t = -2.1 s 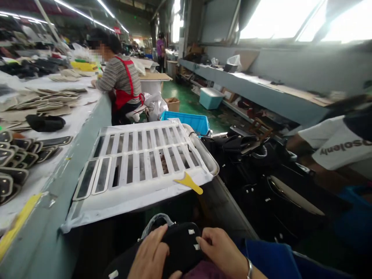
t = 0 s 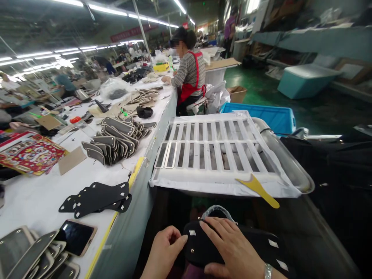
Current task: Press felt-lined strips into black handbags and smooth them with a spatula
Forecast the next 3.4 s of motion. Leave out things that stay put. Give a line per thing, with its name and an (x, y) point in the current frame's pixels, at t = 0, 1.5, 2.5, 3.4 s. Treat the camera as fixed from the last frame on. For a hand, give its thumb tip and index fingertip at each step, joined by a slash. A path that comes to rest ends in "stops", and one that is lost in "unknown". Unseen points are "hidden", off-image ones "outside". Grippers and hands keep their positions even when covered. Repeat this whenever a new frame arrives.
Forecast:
left hand: (185, 235)/(180, 243) (189, 270)/(194, 223) (211, 248)/(218, 225) outside/(247, 234)
right hand: (209, 274)/(199, 225) (206, 277)/(199, 226) (254, 269)/(248, 222) (278, 220)/(256, 211)

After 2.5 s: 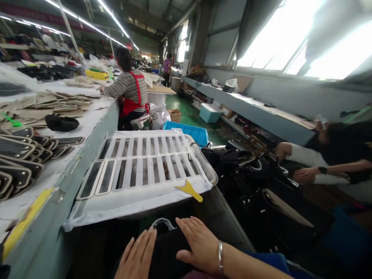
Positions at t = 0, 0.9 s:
black handbag with white-taped studs: (166, 252) (165, 261)
left hand: (147, 269)/(152, 238) outside/(177, 233)
right hand: (178, 264)/(176, 222) (193, 211)/(184, 209)

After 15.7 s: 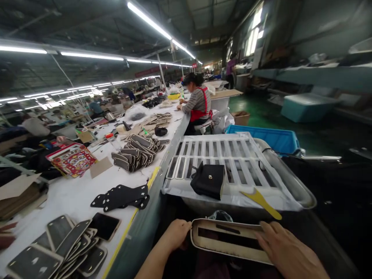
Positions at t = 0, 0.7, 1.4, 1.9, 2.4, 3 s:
black handbag with open beige base: (230, 242) (240, 243) (241, 244) (238, 243) (229, 243) (233, 240)
left hand: (191, 222)/(193, 234) (191, 228)/(191, 239) (193, 226)/(195, 234) (195, 227)/(194, 233) (194, 230)/(197, 237) (192, 226)/(194, 233)

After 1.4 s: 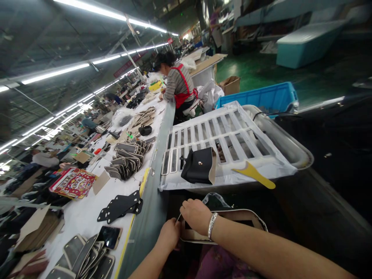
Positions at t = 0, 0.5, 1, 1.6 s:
black handbag with open beige base: (224, 228) (221, 227) (216, 227) (213, 227)

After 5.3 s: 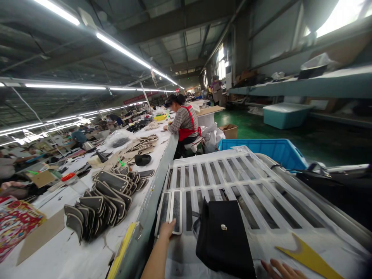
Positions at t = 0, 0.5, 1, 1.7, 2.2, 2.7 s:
felt-lined strip with white border: hidden (170, 204) (172, 203) outside outside outside

